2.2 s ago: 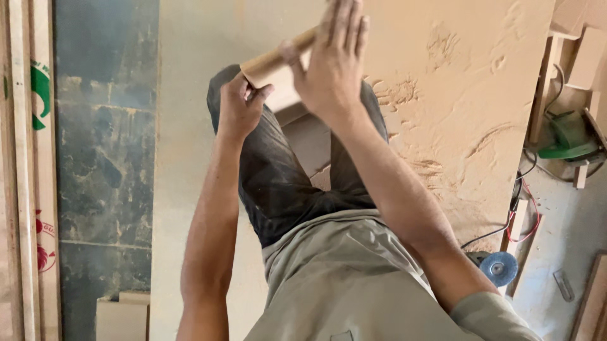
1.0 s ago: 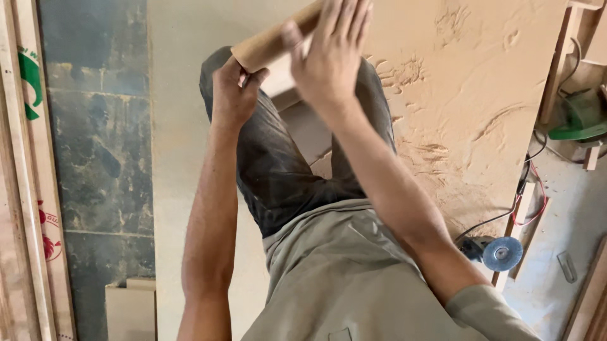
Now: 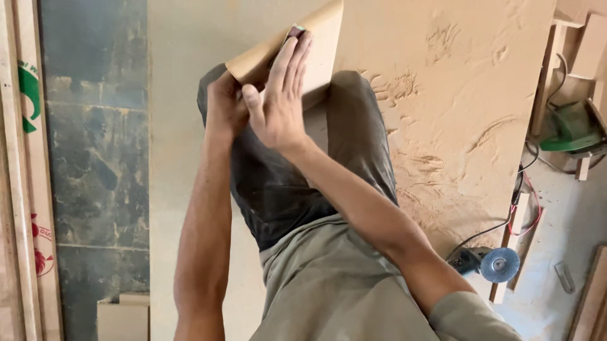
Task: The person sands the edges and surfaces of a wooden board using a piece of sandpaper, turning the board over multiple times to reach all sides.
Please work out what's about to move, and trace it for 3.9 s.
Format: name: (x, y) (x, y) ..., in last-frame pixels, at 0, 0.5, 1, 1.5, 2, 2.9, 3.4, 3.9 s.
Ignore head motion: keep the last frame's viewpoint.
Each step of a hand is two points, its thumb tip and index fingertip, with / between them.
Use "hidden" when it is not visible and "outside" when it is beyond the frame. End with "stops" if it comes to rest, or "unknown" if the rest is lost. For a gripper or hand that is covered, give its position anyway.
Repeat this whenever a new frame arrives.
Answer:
light wooden board: (294, 64) (279, 76) (275, 80) (297, 74) (280, 82) (290, 72) (279, 76) (283, 77)
left hand: (248, 83)/(252, 66) (255, 87)/(250, 79) (252, 92)/(242, 86) (254, 95)/(250, 86) (255, 94)/(247, 83) (258, 91)/(251, 76) (257, 96)/(248, 89) (255, 93)/(249, 73)
right hand: (264, 71)/(308, 32) (269, 87)/(279, 37) (286, 98)/(290, 44) (260, 113)/(246, 68) (286, 84)/(292, 41) (229, 108)/(231, 71) (244, 85)/(259, 45) (222, 89)/(232, 53)

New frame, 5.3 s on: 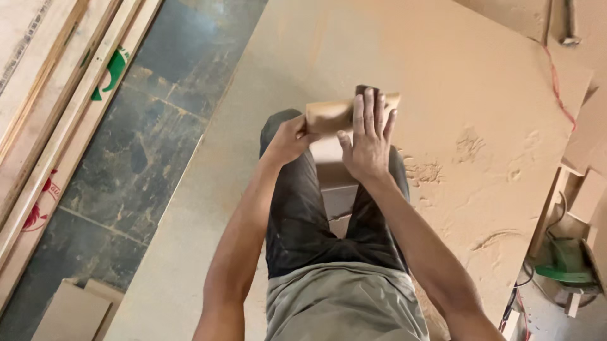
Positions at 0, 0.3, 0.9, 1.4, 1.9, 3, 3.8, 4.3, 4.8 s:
dark maroon sandpaper piece: (367, 97) (360, 99) (309, 110) (398, 99) (398, 100) (394, 98) (385, 98) stops
right hand: (331, 128)/(351, 91) (332, 138)/(347, 100) (305, 148)/(310, 114) (350, 122)/(389, 103) (338, 111)/(386, 100) (333, 107)/(386, 97) (330, 113)/(386, 97) (338, 111)/(387, 88) (345, 113)/(385, 91)

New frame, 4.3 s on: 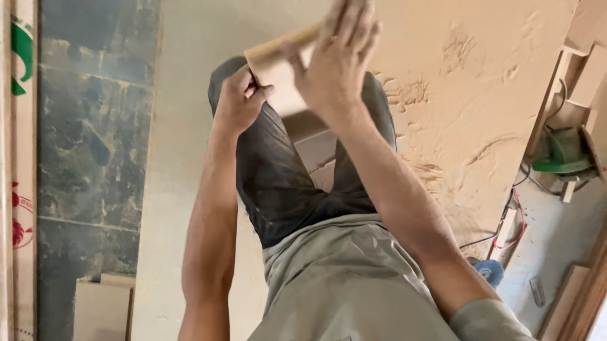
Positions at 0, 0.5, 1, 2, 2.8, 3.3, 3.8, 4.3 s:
light wooden board: (294, 76) (303, 79) (316, 71) (314, 67) (308, 73) (308, 76) (315, 69) (306, 75)
dark maroon sandpaper piece: (340, 20) (340, 23) (275, 56) (272, 45) (288, 41) (320, 26) (252, 59) (291, 38)
right hand: (284, 50)/(339, 3) (293, 51)/(339, 7) (285, 78)/(277, 41) (269, 101)/(267, 48) (294, 83)/(284, 45) (295, 76)/(302, 26) (254, 95)/(248, 52) (272, 81)/(278, 28)

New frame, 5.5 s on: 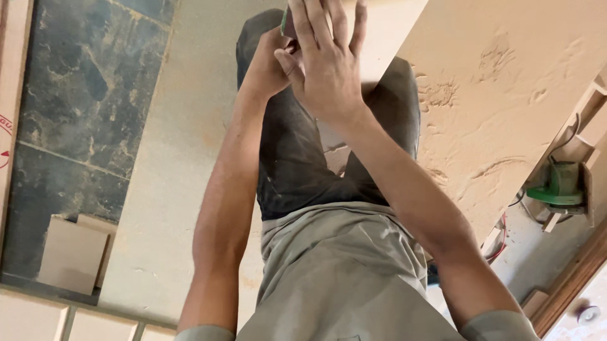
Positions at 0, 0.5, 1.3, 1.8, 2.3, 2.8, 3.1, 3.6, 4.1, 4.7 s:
light wooden board: (360, 38) (334, 47) (352, 43) (337, 43) (341, 46) (368, 46) (497, 63) (505, 63) (442, 54) (425, 58)
dark maroon sandpaper piece: (296, 21) (341, 20) hidden hidden outside outside outside outside outside outside
left hand: (311, 47)/(310, 31) (305, 50)/(304, 33) (315, 47)/(318, 23) (311, 53)/(311, 35) (311, 54)/(311, 36) (335, 47)/(333, 39) (406, 139)/(441, 82) (416, 111)/(422, 78) (296, 78)/(279, 52) (312, 74)/(301, 48)
right hand: (287, 50)/outside (324, 42)/outside (318, 43)/(361, 13) (343, 24)/outside (381, 23)/outside (420, 22)/(410, 10) outside outside unknown

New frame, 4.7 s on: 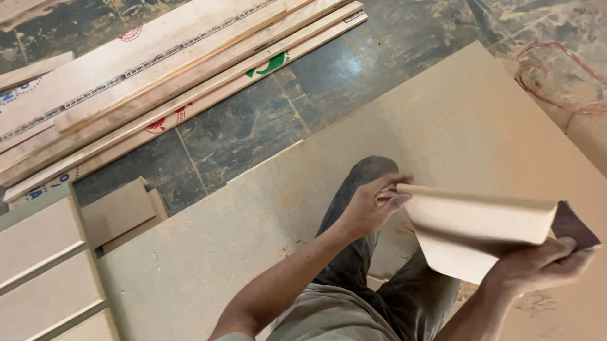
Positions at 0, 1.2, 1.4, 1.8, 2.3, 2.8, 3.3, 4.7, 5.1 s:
light wooden board: (479, 232) (471, 224) (472, 225) (469, 223) (471, 224) (470, 224) (465, 224) (465, 217) (460, 218)
dark maroon sandpaper piece: (574, 227) (561, 211) (560, 210) (556, 206) (559, 207) (555, 205) (548, 202) (543, 193) (535, 190)
left hand: (405, 199)/(406, 184) (403, 195)/(400, 178) (405, 198)/(405, 179) (404, 193)/(405, 176) (402, 194)/(398, 183) (403, 194)/(396, 178) (399, 191)/(394, 179) (398, 183)/(393, 169) (394, 187)/(390, 173)
right hand: (566, 245)/(575, 225) (557, 230)/(556, 214) (561, 226)/(544, 220) (556, 222)/(539, 219) (557, 220)/(539, 220) (554, 220)/(536, 224) (550, 218)/(531, 220) (541, 211)/(530, 205) (535, 205)/(521, 206)

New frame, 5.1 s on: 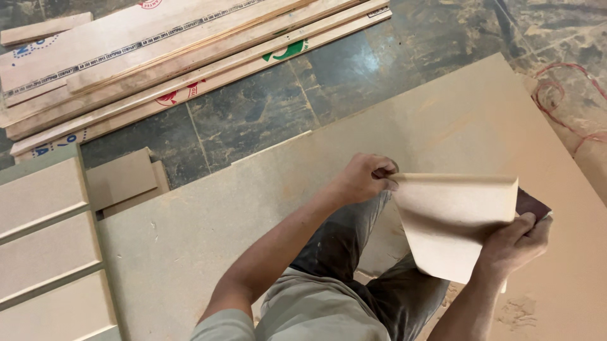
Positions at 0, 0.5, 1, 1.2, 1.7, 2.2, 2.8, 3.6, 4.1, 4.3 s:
light wooden board: (455, 224) (456, 223) (456, 222) (452, 221) (440, 218) (443, 218) (443, 218) (446, 218) (455, 225) (474, 199)
dark maroon sandpaper piece: (532, 207) (529, 204) (530, 203) (523, 202) (509, 193) (512, 193) (511, 194) (514, 196) (540, 217) (564, 198)
left hand: (396, 187)/(394, 173) (393, 181)/(395, 169) (395, 176)/(394, 162) (391, 178)/(393, 165) (381, 175)/(379, 165) (383, 172)/(380, 160) (387, 173)/(381, 159) (387, 175)/(383, 164) (397, 176)/(395, 163) (412, 153)/(409, 138)
right hand: (530, 221)/(516, 220) (530, 217)/(514, 222) (532, 215)/(518, 220) (528, 213)/(517, 215) (513, 203)/(506, 197) (515, 205)/(508, 196) (517, 205)/(507, 203) (519, 207)/(511, 197) (534, 226)/(538, 217) (568, 209)/(570, 205)

